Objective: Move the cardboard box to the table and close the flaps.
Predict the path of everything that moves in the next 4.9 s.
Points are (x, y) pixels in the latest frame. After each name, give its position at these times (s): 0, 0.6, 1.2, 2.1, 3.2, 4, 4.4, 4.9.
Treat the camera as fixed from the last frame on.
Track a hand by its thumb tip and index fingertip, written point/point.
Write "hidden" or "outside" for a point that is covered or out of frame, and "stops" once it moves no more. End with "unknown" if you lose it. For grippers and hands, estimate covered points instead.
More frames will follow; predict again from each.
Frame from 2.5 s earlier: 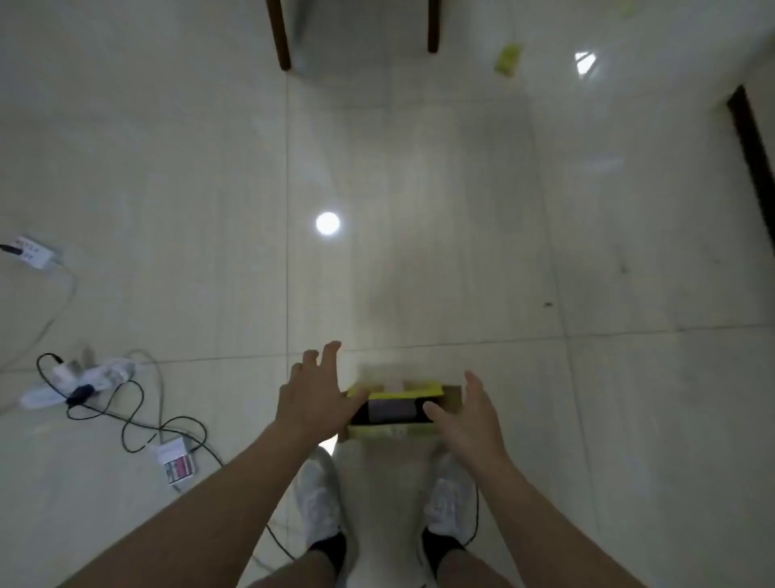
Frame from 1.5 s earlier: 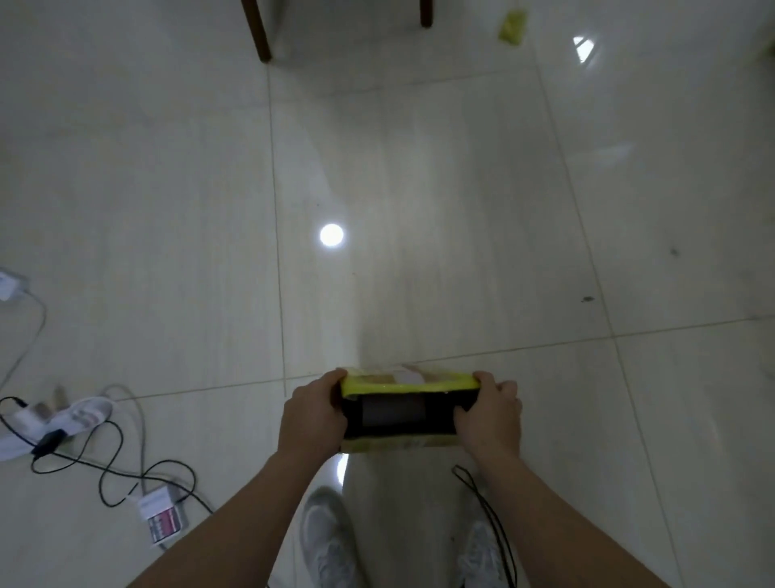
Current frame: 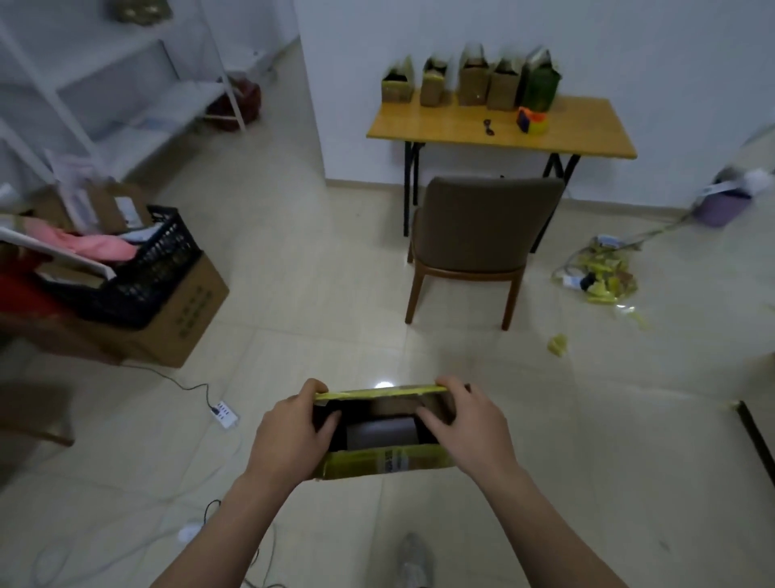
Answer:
cardboard box with yellow tape and shipping labels: (383, 432) (325, 325) (274, 219) (260, 126) (333, 57) (390, 43) (410, 43) (433, 46)
left hand: (337, 406)/(327, 391) (293, 308)/(277, 303) (252, 205)/(240, 204) (234, 122)/(234, 113) (315, 51)/(319, 45) (377, 37)/(381, 31) (395, 36)/(400, 30) (419, 44)/(422, 36)
right hand: (420, 405)/(433, 381) (349, 298)/(363, 283) (297, 202)/(315, 194) (282, 113)/(293, 109) (356, 53)/(364, 49) (411, 42)/(418, 38) (431, 42)/(437, 38) (453, 41)/(458, 37)

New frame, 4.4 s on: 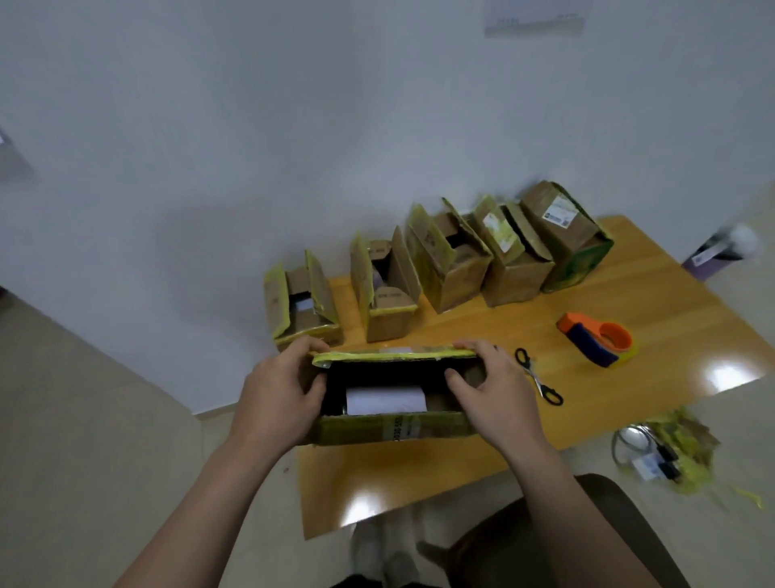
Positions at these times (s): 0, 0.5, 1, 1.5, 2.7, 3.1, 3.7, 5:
cardboard box with yellow tape and shipping labels: (390, 395) (434, 343) (470, 325) (488, 339) (503, 368) stops
black-handled scissors: (538, 377) (538, 377) (538, 377) (538, 377) (538, 377) (538, 377) (538, 377) (546, 357)
left hand: (324, 369)/(332, 351) (377, 321)/(380, 300) (430, 307)/(427, 296) (465, 315)/(455, 316) (474, 354)/(459, 321) (501, 359)/(484, 329) (501, 344)/(474, 316) (525, 369)/(482, 317)
right hand: (450, 365)/(455, 339) (483, 313)/(487, 292) (506, 293)/(505, 278) (519, 307)/(516, 297) (544, 331)/(540, 305) (546, 346)/(525, 324) (531, 342)/(528, 328) (551, 359)/(549, 355)

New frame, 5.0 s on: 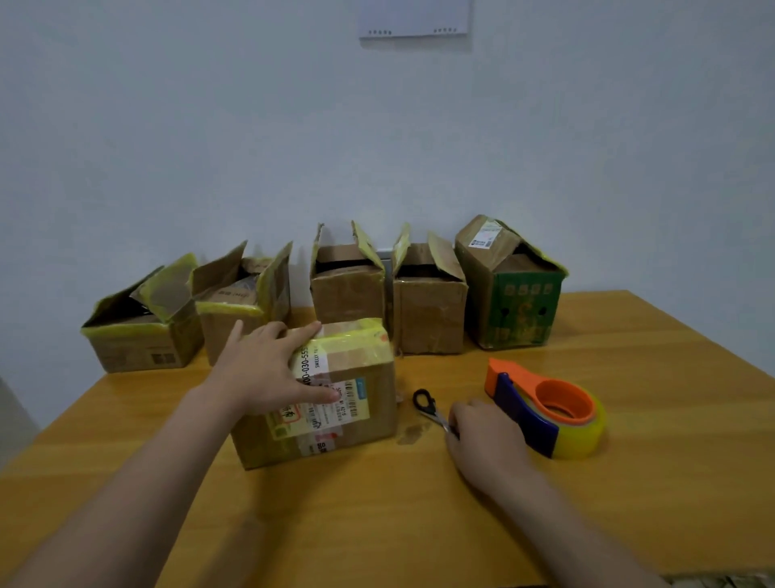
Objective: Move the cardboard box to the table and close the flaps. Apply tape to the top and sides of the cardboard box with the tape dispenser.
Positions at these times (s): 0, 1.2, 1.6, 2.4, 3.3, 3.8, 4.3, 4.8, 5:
cardboard box with yellow tape and shipping labels: (321, 395) (399, 431) stops
orange and blue tape dispenser: (546, 410) (527, 396) (528, 294) (442, 339) (434, 344) (420, 323) (422, 334) (459, 326) (457, 331)
left hand: (342, 388)/(320, 318) (432, 435)/(411, 341) (445, 392)/(400, 331) (349, 293)/(366, 312) (353, 338)/(363, 344) (332, 354)/(347, 351) (330, 353)/(344, 352) (325, 355)/(331, 355) (323, 358)/(327, 365)
right hand: (445, 419)/(447, 417) (516, 436)/(542, 414) (529, 300)/(530, 310) (446, 292)/(436, 318) (461, 296)/(432, 313) (437, 264)/(412, 287) (444, 283)/(417, 302) (471, 273)/(449, 296) (460, 276)/(441, 301)

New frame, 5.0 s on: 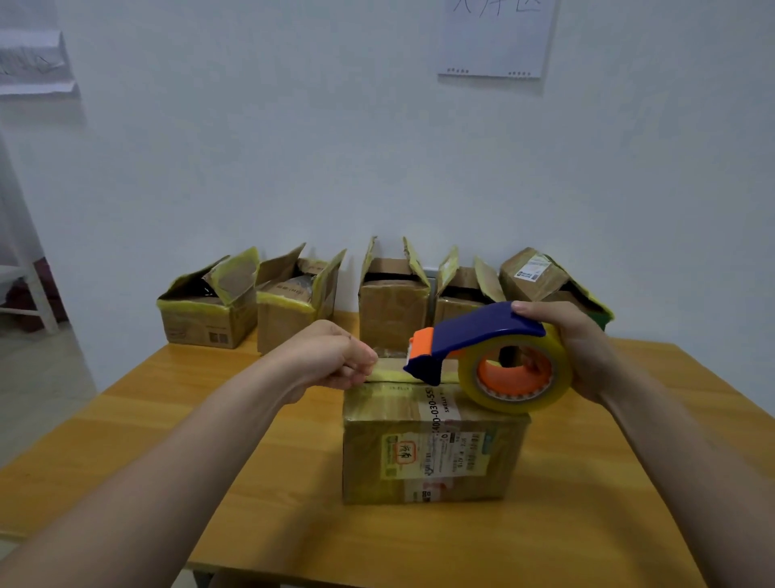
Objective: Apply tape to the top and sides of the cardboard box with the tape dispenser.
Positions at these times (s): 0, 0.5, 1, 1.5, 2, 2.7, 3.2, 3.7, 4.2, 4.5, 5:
cardboard box with yellow tape and shipping labels: (432, 436) (432, 436) (432, 436) (432, 437) (429, 438) (412, 438) (409, 441) (346, 436) (347, 434) (341, 434) (340, 433)
orange and blue tape dispenser: (499, 354) (472, 343) (465, 342) (466, 348) (464, 350) (517, 354) (523, 369) (451, 359) (492, 367) (491, 369) (495, 376)
left hand: (371, 359)/(373, 366) (365, 368)/(360, 379) (359, 371)/(358, 380) (362, 378)/(335, 360) (414, 451)/(388, 341) (374, 449)/(380, 345) (436, 453)/(425, 344) (395, 455)/(382, 359) (393, 449)/(381, 353) (409, 455)/(396, 350) (432, 452)/(415, 360)
right hand: (512, 303)/(489, 324) (476, 296)/(461, 317) (462, 294)/(452, 316) (460, 297)/(453, 323) (457, 297)/(448, 318) (511, 300)/(501, 323) (521, 312)/(509, 334) (450, 304)/(440, 322) (497, 314)/(483, 334) (493, 313)/(482, 339) (507, 322)/(492, 352)

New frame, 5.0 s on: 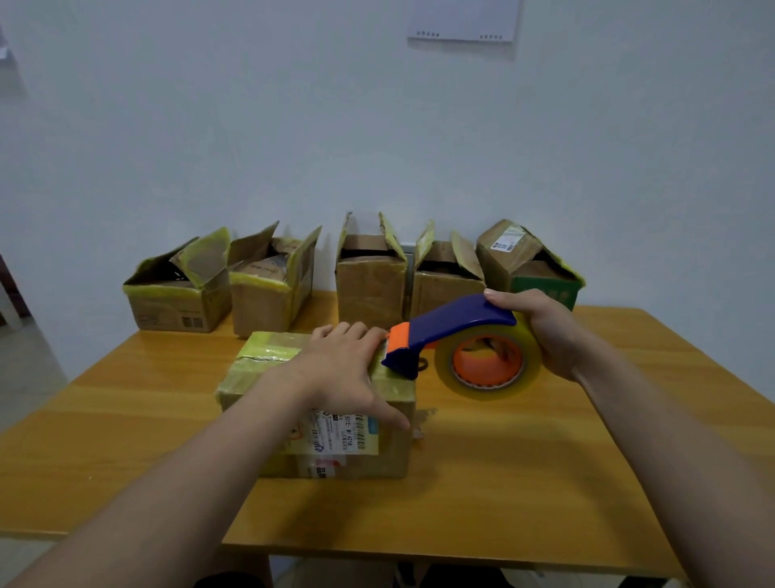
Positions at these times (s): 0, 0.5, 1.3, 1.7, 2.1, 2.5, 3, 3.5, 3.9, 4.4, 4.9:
cardboard box with yellow tape and shipping labels: (321, 407) (322, 408) (321, 409) (322, 407) (352, 406) stops
orange and blue tape dispenser: (471, 343) (507, 351) (492, 334) (516, 368) (511, 312) (497, 312) (488, 314) (466, 310) (450, 295) (441, 315) (459, 330)
left hand: (411, 420)/(393, 333) (411, 423)/(395, 331) (412, 423)/(394, 330) (414, 422)/(399, 328) (451, 424)/(451, 333) (456, 424)/(460, 360) (422, 410)/(403, 332) (376, 390)/(340, 331) (301, 334)/(281, 349) (291, 331)/(267, 359) (482, 420)/(405, 339)
right hand: (481, 289)/(467, 320) (504, 301)/(494, 328) (458, 276)/(498, 301) (481, 317)/(517, 342) (530, 260)/(534, 296) (532, 269)/(514, 304) (525, 272)/(497, 302) (503, 277)/(477, 303) (461, 290)/(455, 317) (451, 308)/(447, 342) (478, 313)/(456, 338)

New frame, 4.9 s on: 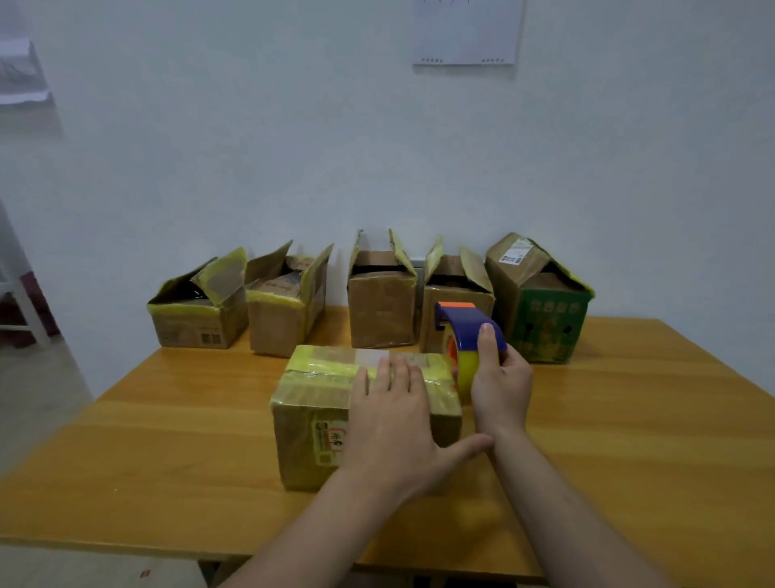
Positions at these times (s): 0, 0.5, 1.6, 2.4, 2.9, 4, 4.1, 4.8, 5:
cardboard box with yellow tape and shipping labels: (366, 419) (415, 398) (401, 401) stops
orange and blue tape dispenser: (467, 343) (496, 325) (484, 322) (487, 338) (513, 345) (532, 361) (529, 363) (533, 366) (535, 372)
left hand: (491, 432)/(414, 353) (410, 411)/(446, 379) (393, 322)/(405, 329) (385, 347)/(392, 350) (377, 350)/(380, 356) (363, 386)/(359, 389) (359, 377)/(358, 386) (364, 382)/(364, 384) (367, 384)/(366, 386)
right hand: (486, 326)/(465, 351) (527, 292)/(504, 312) (525, 275)/(494, 296) (520, 291)/(502, 323) (543, 302)/(524, 325) (541, 319)/(520, 333) (540, 324)/(516, 336) (544, 332)/(519, 339) (544, 335)/(520, 346)

